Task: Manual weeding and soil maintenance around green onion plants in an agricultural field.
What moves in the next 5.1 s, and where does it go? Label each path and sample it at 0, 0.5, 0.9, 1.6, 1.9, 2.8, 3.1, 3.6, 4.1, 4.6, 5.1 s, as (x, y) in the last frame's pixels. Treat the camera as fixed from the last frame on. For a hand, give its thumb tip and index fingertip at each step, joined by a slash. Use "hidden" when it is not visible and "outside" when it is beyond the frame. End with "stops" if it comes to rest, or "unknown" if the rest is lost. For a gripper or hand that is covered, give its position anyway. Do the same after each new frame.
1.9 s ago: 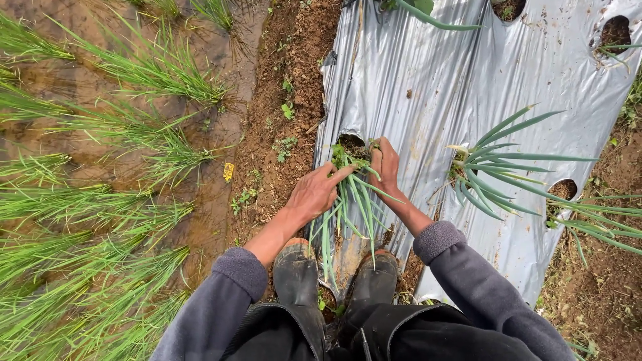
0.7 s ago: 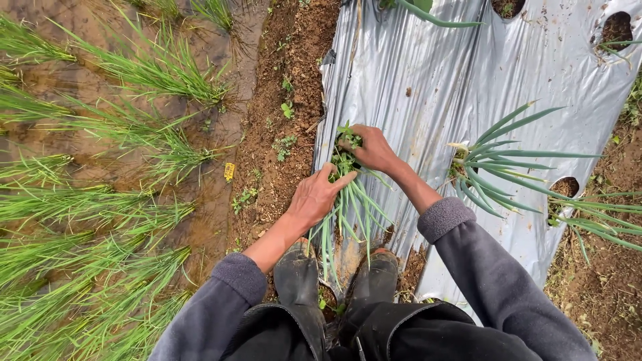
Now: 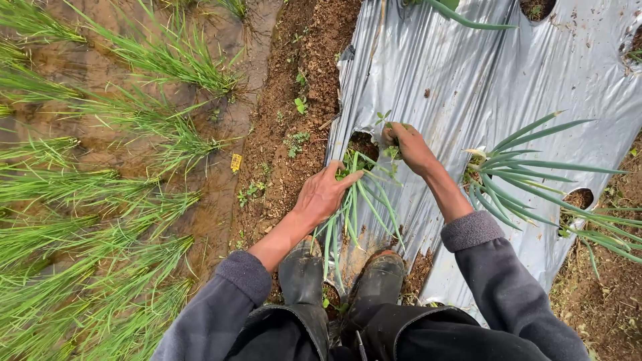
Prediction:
bunch of small green weeds: (389, 143) (351, 145) (356, 142) (418, 124) (408, 153) (401, 160) (380, 168) (369, 161) (368, 159) (381, 161) (384, 167)
left hand: (338, 180)/(360, 176) (339, 180)/(362, 178) (339, 180)/(361, 177) (342, 183)/(363, 169) (332, 161)/(335, 143) (344, 173)/(348, 162) (341, 184)/(355, 176) (336, 177)/(343, 171) (331, 167)/(341, 151) (344, 170)/(352, 159) (336, 170)/(339, 159)
right hand: (388, 128)/(389, 140) (340, 158)/(348, 154) (349, 145)/(350, 148) (410, 112)/(408, 126) (397, 149)/(395, 151) (391, 157)/(388, 170) (373, 175)/(370, 167) (354, 168)/(363, 164) (371, 166)/(365, 152) (380, 167)/(372, 155) (356, 197)/(368, 165)

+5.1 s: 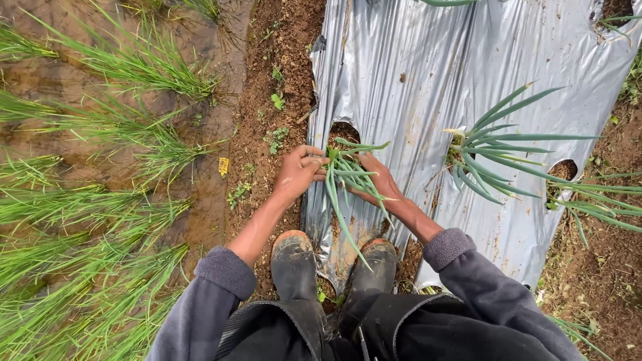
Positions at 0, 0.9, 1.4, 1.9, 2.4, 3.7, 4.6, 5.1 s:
bunch of small green weeds: (367, 158) (373, 169) (372, 169) (372, 169) hidden (367, 157) (383, 146) (377, 159)
broad-leaved weed seedling: (330, 155) hidden hidden hidden (305, 148) (293, 159) (310, 160) hidden
left hand: (318, 164)/(320, 153) (327, 151)/(323, 154) (316, 168)/(318, 173) (310, 180)/(316, 175) (301, 154)/(304, 156) (305, 156)/(300, 168) (325, 165)/(326, 163) (323, 180)/(329, 169)
right hand: (339, 188)/(349, 156) (355, 165)/(357, 156) (354, 165)/(359, 155) (354, 164)/(358, 156) (350, 174)/(351, 160) (347, 156)/(353, 154) (375, 150)/(382, 143) (346, 188)/(360, 185)

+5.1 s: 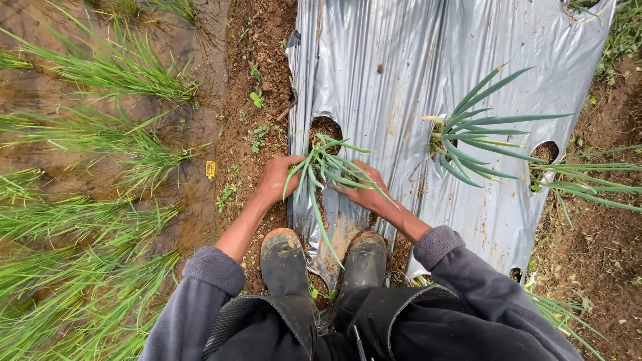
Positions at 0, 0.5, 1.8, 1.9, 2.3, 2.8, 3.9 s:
bunch of small green weeds: (362, 151) (359, 163) hidden hidden hidden hidden (349, 193)
left hand: (308, 175)/(314, 164) (302, 189)/(304, 179) (294, 175)/(304, 160) (298, 174)/(308, 163) (297, 170)/(303, 166) (303, 171)/(305, 168) (333, 209)/(328, 216)
right hand: (330, 181)/(344, 177) (353, 166)/(352, 163) (305, 180)/(335, 194) (310, 178)/(332, 191) (332, 179)/(335, 198) (331, 189)/(334, 185) (347, 197)/(359, 187)

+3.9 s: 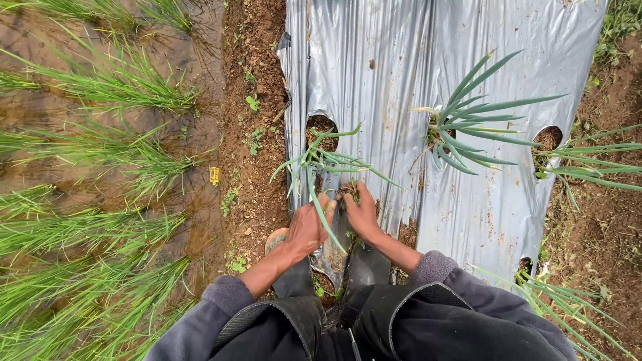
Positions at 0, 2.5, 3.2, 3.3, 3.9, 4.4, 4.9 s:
left hand: (332, 207)/(328, 213) (344, 267)/(327, 270) (402, 204)/(393, 197) (404, 175)/(396, 171) (429, 137)/(442, 117) (426, 135)/(437, 124) (424, 133)/(427, 120)
right hand: (347, 194)/(359, 183) (438, 135)/(436, 124) (465, 132)/(468, 126) (465, 136)/(467, 132) (445, 120)/(447, 120) (434, 120)/(439, 123) (455, 123)/(455, 118)

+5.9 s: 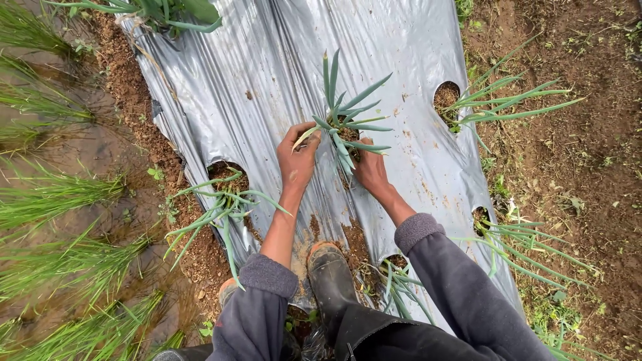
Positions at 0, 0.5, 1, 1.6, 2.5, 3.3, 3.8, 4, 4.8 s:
bunch of small green weeds: hidden hidden hidden hidden (366, 171) (367, 173) (366, 174) (365, 174) (363, 212)
yellowed onion leaf: (305, 136) (297, 140) (291, 137) (302, 117) (274, 123) (321, 137) (322, 135) (314, 134) (367, 201)
left hand: (317, 132)/(313, 122) (316, 131)/(311, 134) (322, 135)/(323, 125) (319, 128)/(321, 131) (294, 129)/(300, 131) (334, 146)/(333, 141) (328, 146)/(324, 147) (323, 153)/(319, 152) (361, 210)/(358, 219)
right hand: (350, 155)/(350, 146) (356, 150)/(354, 145) (356, 153)/(351, 141) (359, 152)/(352, 141) (371, 145)/(362, 144) (371, 146)/(365, 145) (370, 148)/(362, 149) (371, 148)/(361, 149) (361, 185)/(348, 189)

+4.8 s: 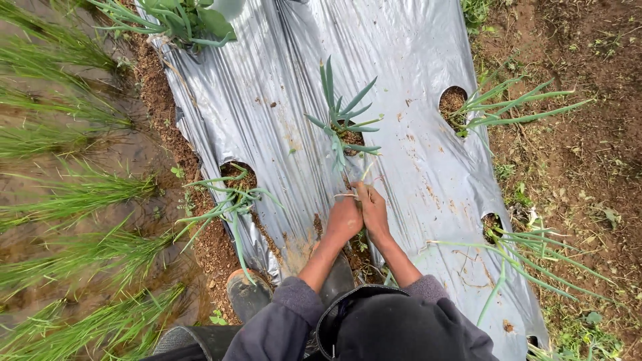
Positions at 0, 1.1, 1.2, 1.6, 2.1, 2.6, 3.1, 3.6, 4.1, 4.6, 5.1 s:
bunch of small green weeds: (361, 206) (406, 188) (418, 183) (436, 194) (506, 253) (451, 241) (468, 237) (466, 237) (472, 230) (462, 215) (469, 208)
yellowed onion leaf: (353, 189) (404, 181) (410, 177) (423, 190) hidden hidden hidden hidden hidden hidden hidden
left hand: (360, 204)/(359, 214) (333, 87)/(317, 56) (366, 55)/(369, 18) (394, 47)/(404, 36) (459, 87)/(461, 78) (435, 73)/(426, 54) (420, 71)/(400, 53) (426, 71)/(399, 55) (411, 72)/(392, 54) (402, 69)/(382, 51) (424, 72)/(395, 53)
right hand: (358, 179)/(349, 184) (422, 166)/(418, 167) (429, 165)/(426, 163) (451, 157)/(437, 168) (508, 230)/(500, 250) (481, 223)/(475, 229) (488, 228)/(489, 238) (499, 236)/(493, 239) (488, 228)/(490, 230) (500, 221)/(490, 235) (501, 231)/(487, 242)

